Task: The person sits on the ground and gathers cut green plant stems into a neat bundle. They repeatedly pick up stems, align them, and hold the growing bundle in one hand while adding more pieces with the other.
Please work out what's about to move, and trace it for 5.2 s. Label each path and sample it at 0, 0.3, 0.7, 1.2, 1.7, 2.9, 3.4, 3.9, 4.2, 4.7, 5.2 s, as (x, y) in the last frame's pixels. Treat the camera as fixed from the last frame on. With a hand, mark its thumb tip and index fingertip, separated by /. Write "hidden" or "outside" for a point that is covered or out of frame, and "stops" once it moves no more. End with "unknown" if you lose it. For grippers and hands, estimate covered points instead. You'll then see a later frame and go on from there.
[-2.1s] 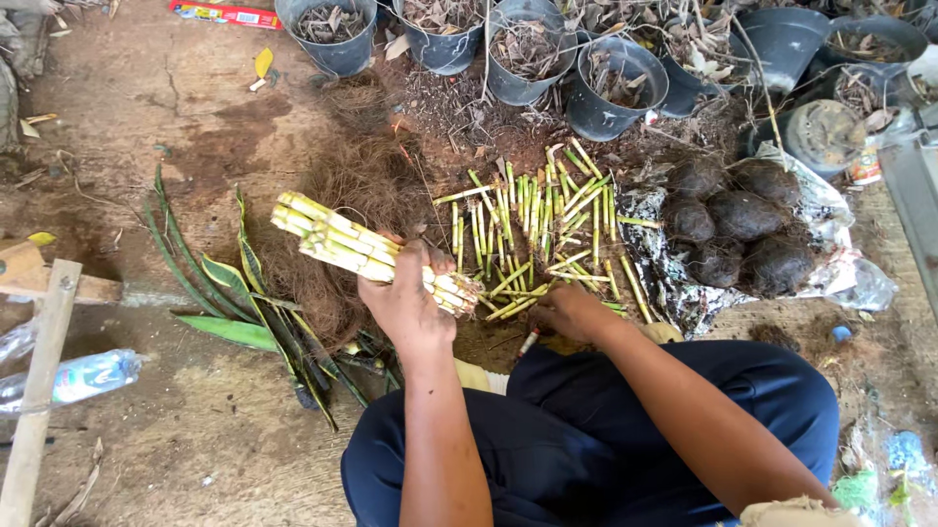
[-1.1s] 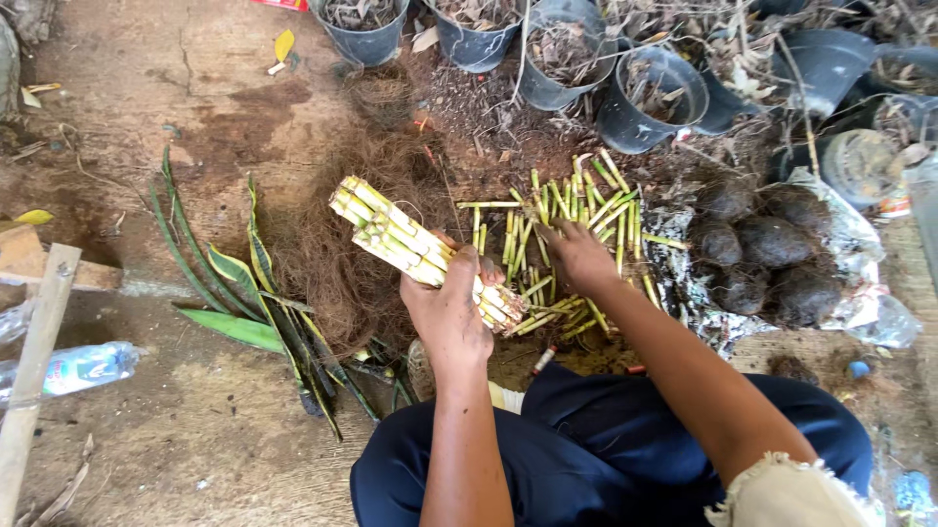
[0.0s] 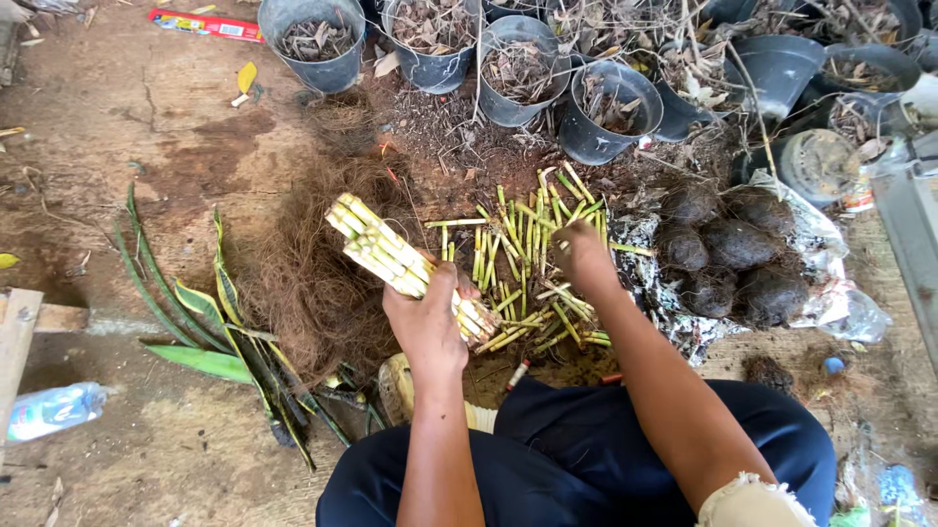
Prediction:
bundle of cut green stems: (412, 269) (396, 272) (379, 276) (393, 266) (463, 263) (451, 258) (434, 254) (438, 251) (438, 256) (422, 266) (425, 267)
thin green stem cutting: hidden hidden hidden hidden (656, 177) (589, 262) (553, 287) stops
long green stem cutting: hidden hidden hidden hidden hidden hidden hidden hidden (603, 149) (449, 257) (448, 264)
left hand: (448, 269)/(432, 262) (434, 266)/(414, 258) (419, 271)/(401, 265) (434, 264)/(418, 261) (497, 269)/(493, 258) (491, 257)/(470, 249) (478, 251)/(458, 248) (478, 255)/(458, 248) (476, 254)/(459, 247) (451, 256)/(450, 254) (459, 258)/(455, 255)
right hand: (552, 253)/(547, 244) (526, 310)/(516, 295) (524, 297)/(534, 291) (549, 259)/(558, 265) (623, 211)/(620, 199) (571, 252)/(555, 243) (589, 264)/(603, 258) (603, 248)/(619, 242) (615, 205)/(617, 207) (492, 308)/(492, 292) (496, 317)/(497, 300)

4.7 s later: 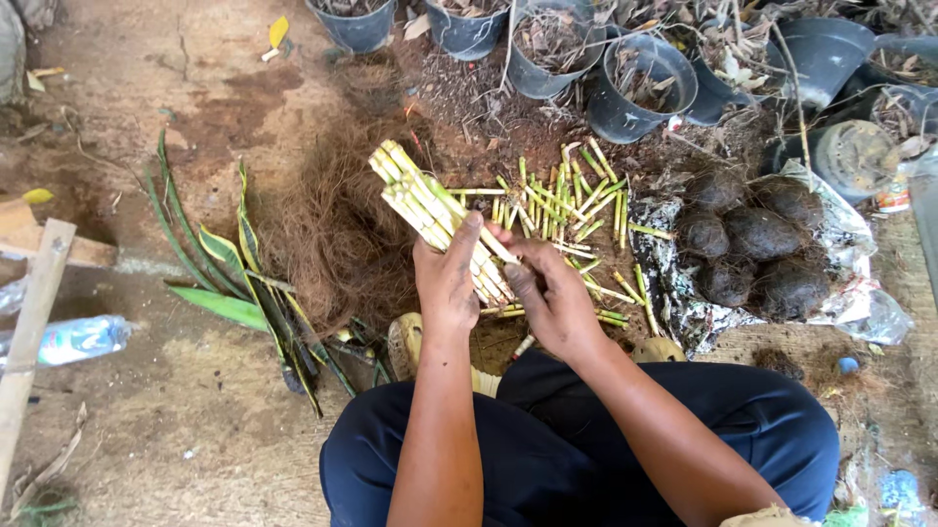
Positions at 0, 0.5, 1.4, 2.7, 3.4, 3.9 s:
bundle of cut green stems: (444, 224) (447, 226) (457, 234) (482, 246) (480, 272) (503, 281)
left hand: (474, 216)/(472, 216) (481, 220)/(477, 218) (507, 246)/(496, 234) (523, 249)/(514, 232) (526, 278)/(507, 247) (548, 297)/(534, 280)
right hand: (507, 273)/(509, 257) (509, 283)/(512, 266) (521, 292)/(524, 283) (510, 326)/(512, 228) (511, 338)/(496, 285) (512, 345)/(487, 273)

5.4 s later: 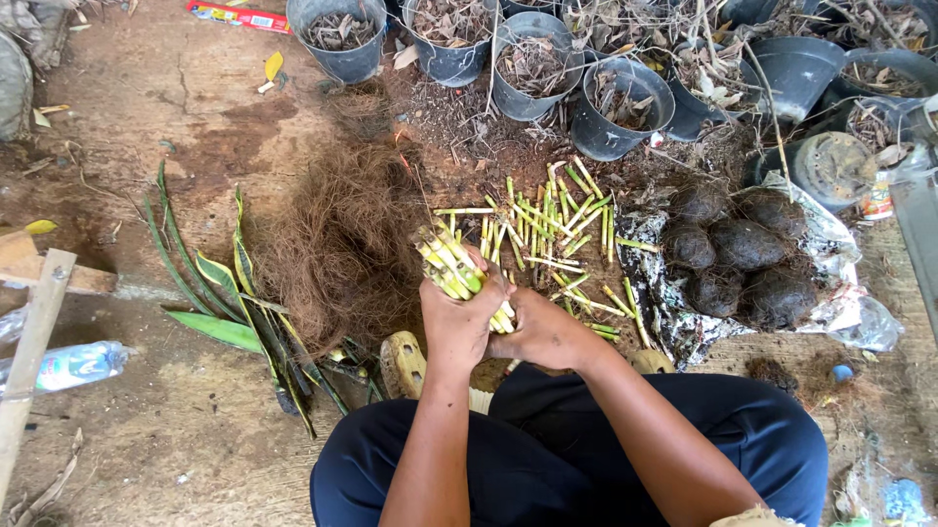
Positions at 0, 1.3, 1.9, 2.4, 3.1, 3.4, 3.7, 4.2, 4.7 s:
bundle of cut green stems: (466, 280) (410, 260) (354, 268) (364, 270) (394, 265) (430, 269) (440, 275) (425, 266) (415, 266)
left hand: (498, 279)/(486, 261) (442, 256)/(423, 242) (382, 252)/(360, 246) (394, 258)/(372, 251) (431, 258)/(408, 248) (467, 277)/(453, 257) (473, 271)/(458, 255) (451, 258)/(437, 246) (446, 258)/(435, 258)
right hand: (484, 347)/(473, 298) (525, 330)/(506, 310) (543, 255)/(557, 249) (553, 239)/(541, 247) (529, 275)/(523, 253) (521, 307)/(515, 295) (532, 291)/(530, 280) (498, 279)/(499, 252) (476, 317)/(464, 284)

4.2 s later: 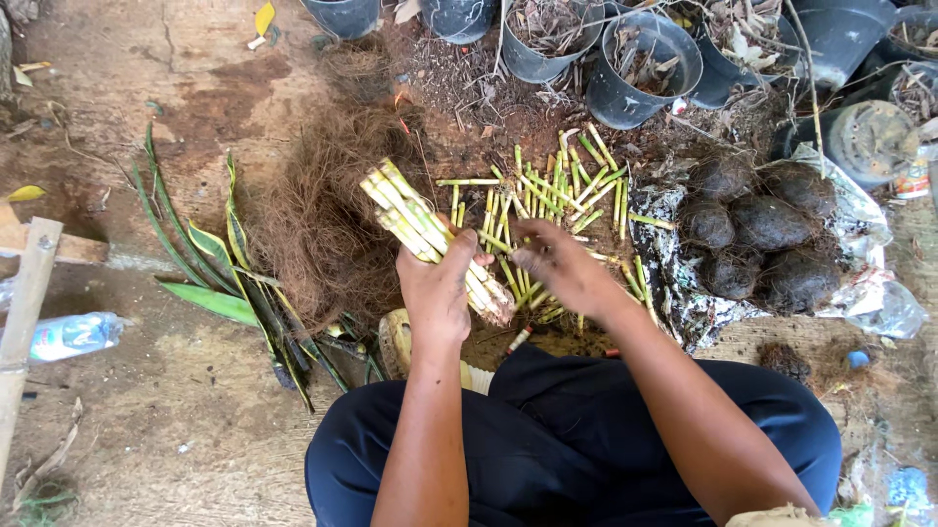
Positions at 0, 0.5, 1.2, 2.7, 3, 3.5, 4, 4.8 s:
bundle of cut green stems: (438, 242) (427, 241) (420, 233) (459, 259) (478, 262) (458, 282) (464, 295) (477, 310)
left hand: (466, 234)/(451, 220) (461, 234)/(449, 233) (451, 233)/(440, 224) (483, 241)/(463, 229) (502, 253)/(492, 237) (484, 270)/(470, 255) (495, 296)/(479, 278) (506, 308)/(501, 301)
right hand: (515, 258)/(517, 228) (490, 297)/(479, 262) (483, 310)/(482, 252) (501, 316)/(508, 263) (492, 326)/(483, 261) (492, 336)/(485, 271) (493, 362)/(483, 269) (505, 375)/(496, 323)

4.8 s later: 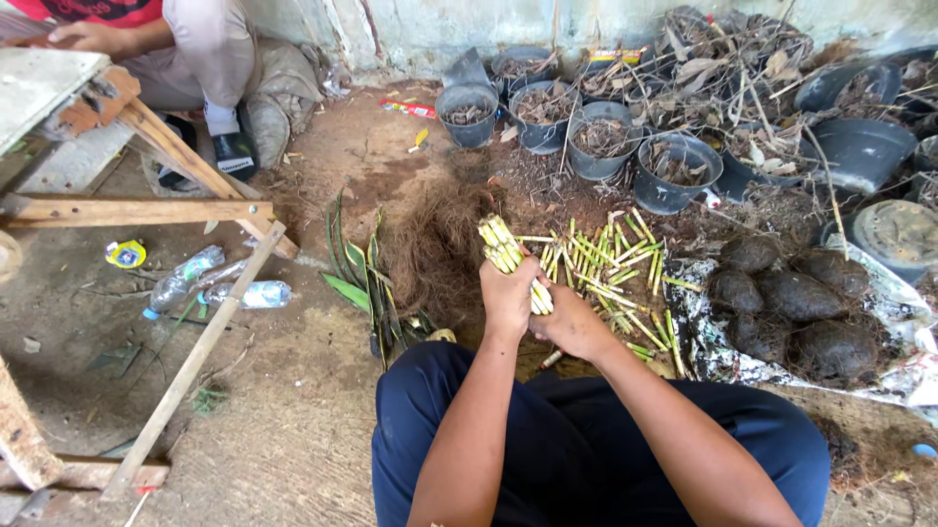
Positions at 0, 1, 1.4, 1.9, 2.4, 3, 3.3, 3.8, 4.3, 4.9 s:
bundle of cut green stems: (514, 265) (526, 227) (455, 209) (444, 205) (452, 204) (462, 213) (474, 219) (476, 210) (480, 208) (490, 215)
thick green stem cutting: hidden hidden hidden hidden hidden (547, 209) (531, 192) (490, 203) (487, 200) hidden
left hand: (532, 260)/(528, 253) (562, 248)/(557, 232) (486, 219)/(476, 214) (473, 214)/(463, 207) (485, 216)/(473, 207) (489, 223)/(481, 215) (496, 229)/(490, 218) (503, 208)/(501, 211) (504, 212)/(502, 212) (517, 224)/(512, 212)
right hand: (529, 321)/(530, 292) (538, 285)/(532, 248) (540, 269)/(542, 249) (589, 264)/(596, 253) (554, 274)/(543, 265) (547, 224)/(544, 217) (543, 207)/(533, 202) (505, 220)/(497, 208) (503, 214)/(493, 201) (496, 273)/(498, 208)

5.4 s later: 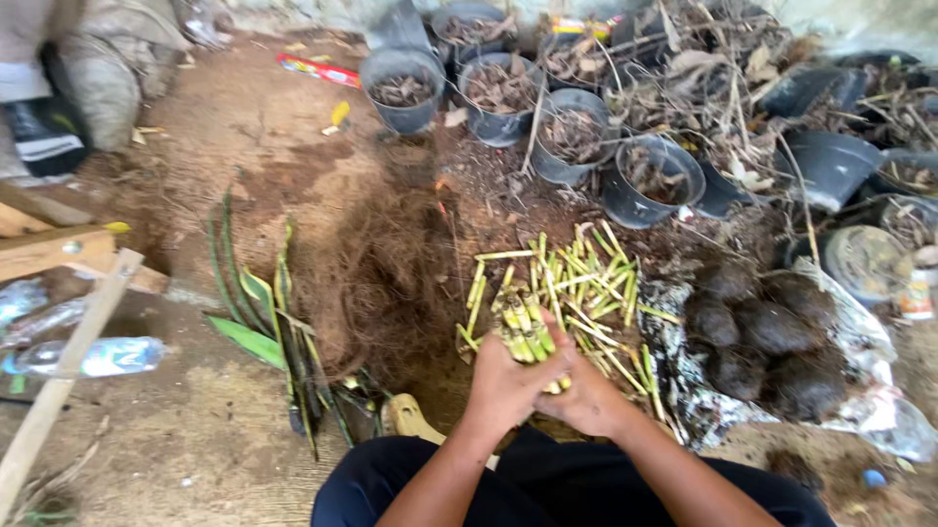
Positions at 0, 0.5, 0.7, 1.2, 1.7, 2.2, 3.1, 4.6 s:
bundle of cut green stems: (531, 337) (546, 327) (537, 331) (533, 338) (524, 342) (538, 298) (462, 292) (445, 293)
left hand: (565, 357)/(553, 327) (566, 337)/(521, 264) (558, 336)/(535, 269) (551, 324)/(544, 282) (539, 342)/(541, 333) (551, 306)/(529, 261) (492, 299)/(484, 281) (472, 290)/(456, 277)
right hand: (531, 402)/(541, 318) (563, 424)/(548, 412) (558, 428)/(545, 414) (554, 424)/(539, 408) (551, 434)/(537, 424) (540, 381)/(529, 351) (513, 367)/(511, 342) (595, 370)/(579, 343)

